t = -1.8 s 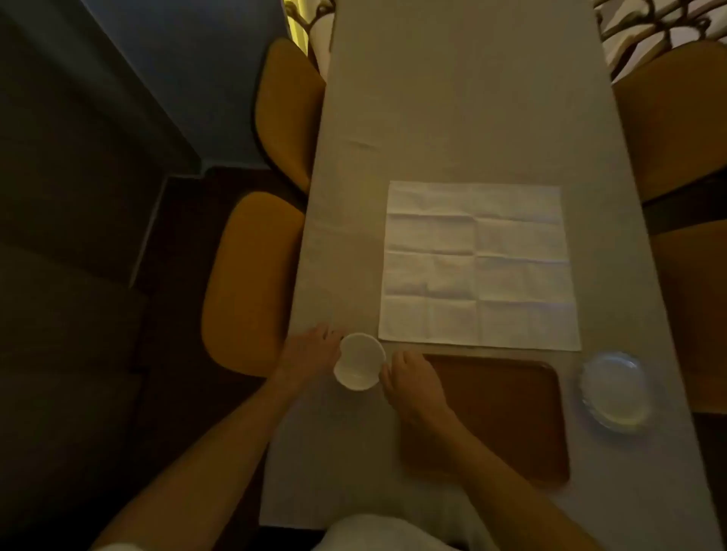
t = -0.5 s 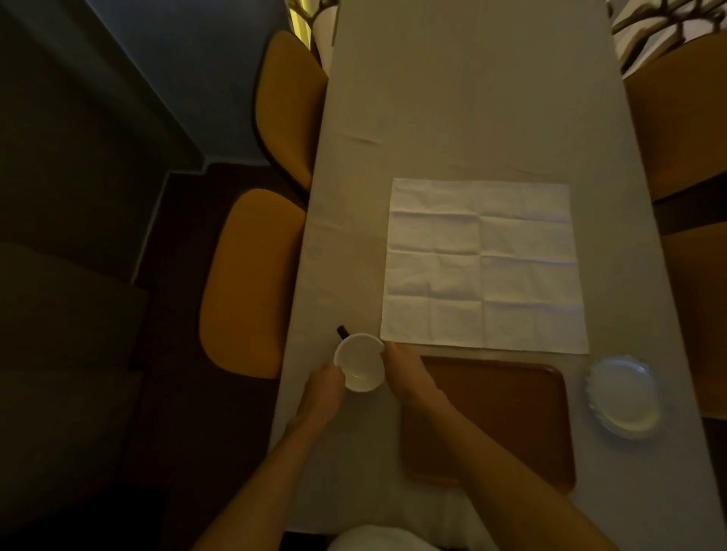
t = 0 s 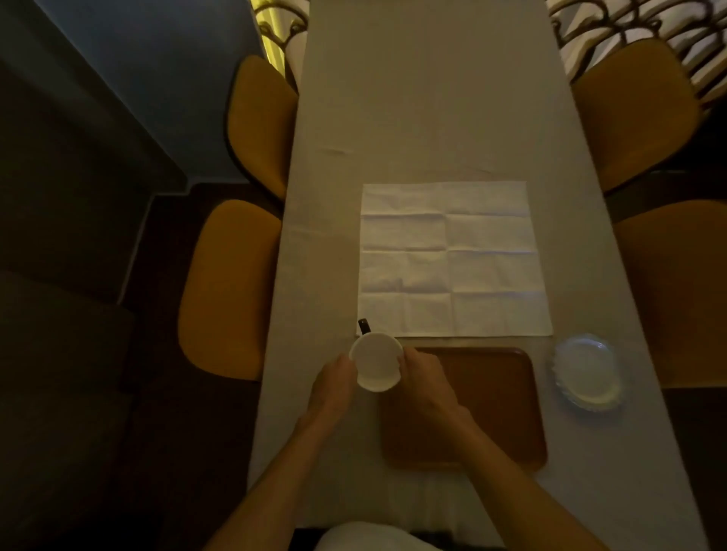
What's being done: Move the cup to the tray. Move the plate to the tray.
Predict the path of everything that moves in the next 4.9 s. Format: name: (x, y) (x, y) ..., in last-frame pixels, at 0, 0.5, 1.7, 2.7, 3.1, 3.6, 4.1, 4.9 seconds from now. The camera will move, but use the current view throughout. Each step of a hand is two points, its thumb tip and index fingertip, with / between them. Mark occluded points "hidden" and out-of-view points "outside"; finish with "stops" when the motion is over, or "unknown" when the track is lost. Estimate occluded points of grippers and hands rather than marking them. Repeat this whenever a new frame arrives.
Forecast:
white cup with black handle: (376, 361) (417, 373) (402, 378) stops
left hand: (346, 366)/(348, 372) (391, 367)/(394, 374) (377, 372)/(379, 380) (369, 367)/(373, 365) (380, 406)/(373, 405) (421, 448)/(416, 447) (539, 446)/(530, 449) (568, 363)/(553, 364)
right hand: (400, 357)/(394, 359) (440, 373)/(437, 374) (427, 378)/(426, 381) (442, 390)/(452, 400) (457, 418)/(466, 420) (501, 476)/(509, 480) (634, 470)/(645, 476) (641, 387)/(650, 396)

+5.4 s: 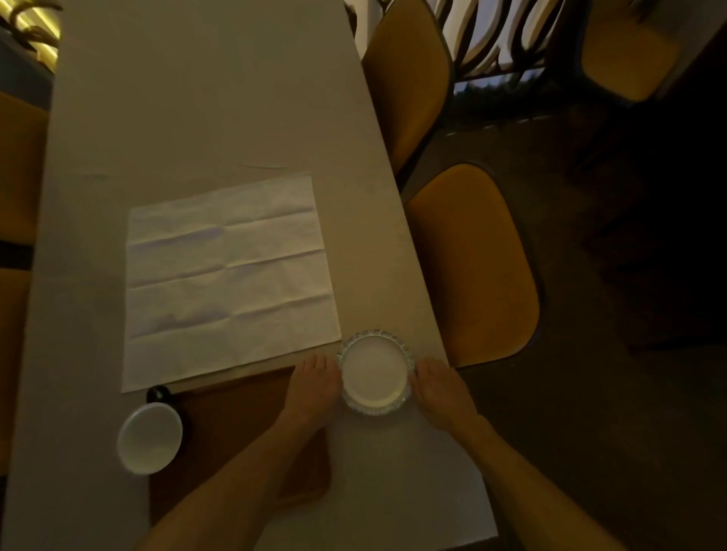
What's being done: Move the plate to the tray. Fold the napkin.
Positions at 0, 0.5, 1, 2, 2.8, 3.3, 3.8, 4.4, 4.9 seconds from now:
white plate with patterned rim: (375, 371) (364, 357) (304, 377) (283, 409) (290, 405) (292, 404) (297, 396) stops
left hand: (326, 389)/(326, 386) (310, 375)/(313, 377) (244, 407)/(250, 408) (225, 451)/(227, 448) (231, 417)/(237, 417) (231, 427)/(240, 418) (220, 440)/(222, 448) (153, 490)/(160, 458) (109, 340)/(114, 344)
right hand: (416, 371)/(421, 388) (405, 362)/(409, 374) (343, 372)/(352, 383) (311, 407)/(318, 417) (316, 401)/(322, 416) (317, 404)/(323, 408) (337, 400)/(345, 410) (296, 389)/(312, 398) (247, 326)/(258, 333)

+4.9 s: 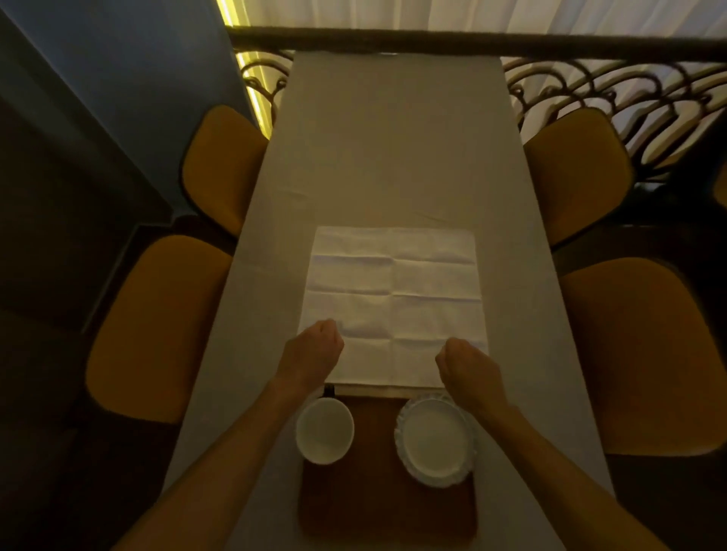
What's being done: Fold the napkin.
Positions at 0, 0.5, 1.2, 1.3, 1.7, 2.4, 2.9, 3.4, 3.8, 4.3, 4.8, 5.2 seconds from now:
white cloth napkin: (392, 300) (392, 300) (392, 300) (392, 300) (392, 300) (426, 294) (395, 296) (368, 297) (365, 306) (361, 315) (362, 310) (372, 305)
left hand: (339, 331)/(334, 336) (327, 264)/(324, 270) (426, 236)/(425, 241) (442, 236)/(443, 241) (465, 249)/(479, 243) (467, 208)/(473, 209) (401, 193)/(406, 195) (315, 221)/(322, 221) (311, 248)/(315, 244) (318, 241)/(324, 236) (383, 225)/(380, 224) (405, 228)/(399, 225)
right hand: (444, 351)/(451, 361) (443, 288)/(450, 295) (478, 330)/(479, 343) (482, 340)/(482, 352) (480, 356)/(490, 369) (515, 351)/(523, 354) (452, 341)/(458, 338) (353, 352)/(350, 341) (341, 363)/(336, 348) (369, 322)/(373, 323) (410, 323)/(417, 330) (417, 321)/(427, 332)

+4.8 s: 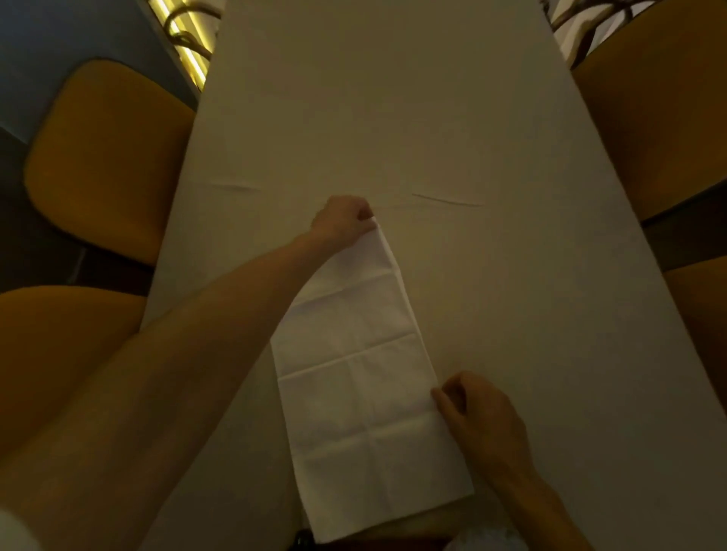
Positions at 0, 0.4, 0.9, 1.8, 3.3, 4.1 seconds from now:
white cloth napkin: (353, 364) (366, 356) (371, 352) (377, 351) (382, 360) (390, 367)
left hand: (373, 222)/(368, 220) (408, 222)/(399, 218) (324, 244)/(312, 238) (304, 245)/(301, 237) (302, 330)/(289, 326) (313, 439)/(314, 427)
right hand: (434, 390)/(447, 399) (444, 386)/(463, 402) (441, 334)/(447, 334) (397, 223)/(404, 227) (462, 338)/(464, 337) (472, 446)/(470, 437)

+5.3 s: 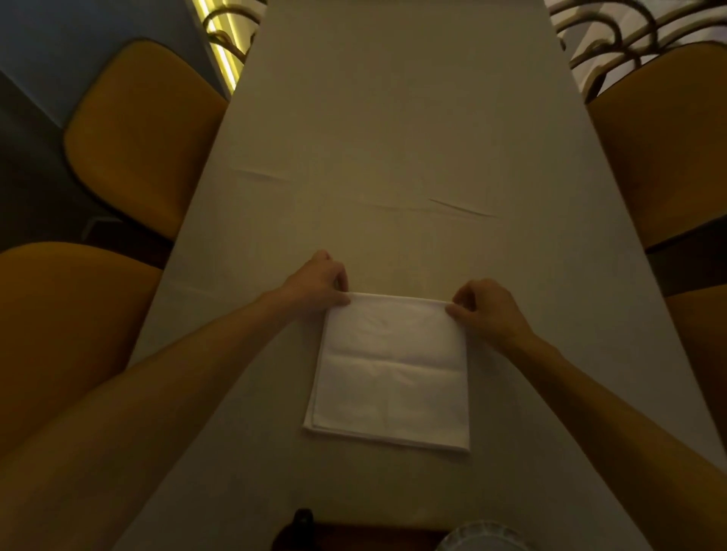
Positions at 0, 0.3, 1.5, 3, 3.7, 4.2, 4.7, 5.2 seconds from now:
white cloth napkin: (392, 366) (392, 366) (396, 365) (416, 370) (403, 371) (405, 346) (405, 332) (408, 342)
left hand: (348, 298)/(346, 286) (347, 298)/(344, 280) (326, 324)/(334, 318) (385, 359)/(394, 327) (410, 351)/(398, 347) (405, 321)/(404, 314) (385, 325)/(384, 298) (383, 315)/(383, 303)
right hand: (449, 309)/(457, 307) (453, 308)/(459, 309) (469, 343)/(479, 340) (447, 376)/(465, 338) (455, 338)/(466, 314) (433, 353)/(472, 306) (428, 333)/(430, 306) (432, 319)/(431, 307)

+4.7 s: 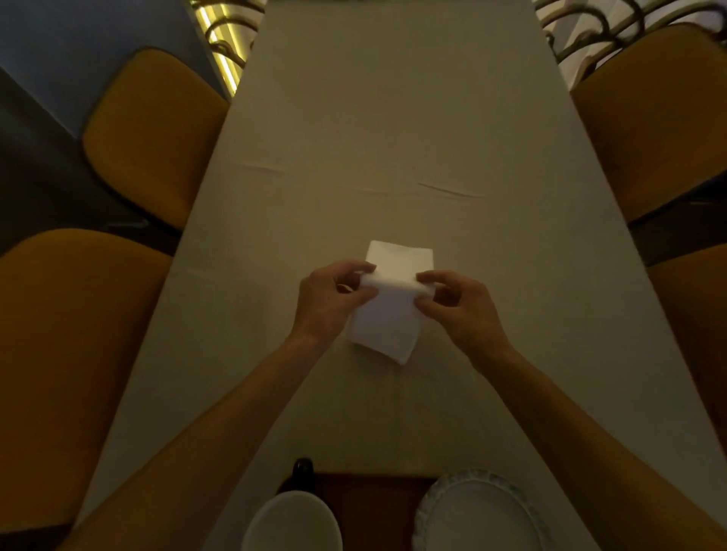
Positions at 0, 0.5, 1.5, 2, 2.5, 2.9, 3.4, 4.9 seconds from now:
white cloth napkin: (394, 299) (396, 306) (394, 347) (397, 340) (394, 340) (394, 340) (394, 344) (406, 333)
left hand: (376, 293)/(375, 269) (373, 282)/(372, 270) (368, 316)/(357, 305) (363, 335)/(370, 320) (381, 348)/(374, 310) (377, 348)/(371, 310) (379, 334)/(366, 302) (376, 329)/(382, 330)
right hand: (416, 300)/(417, 276) (419, 285)/(417, 274) (417, 325)/(427, 305) (428, 333)/(427, 320) (403, 347)/(406, 306) (420, 350)/(420, 315) (397, 317)/(389, 294) (434, 324)/(428, 320)

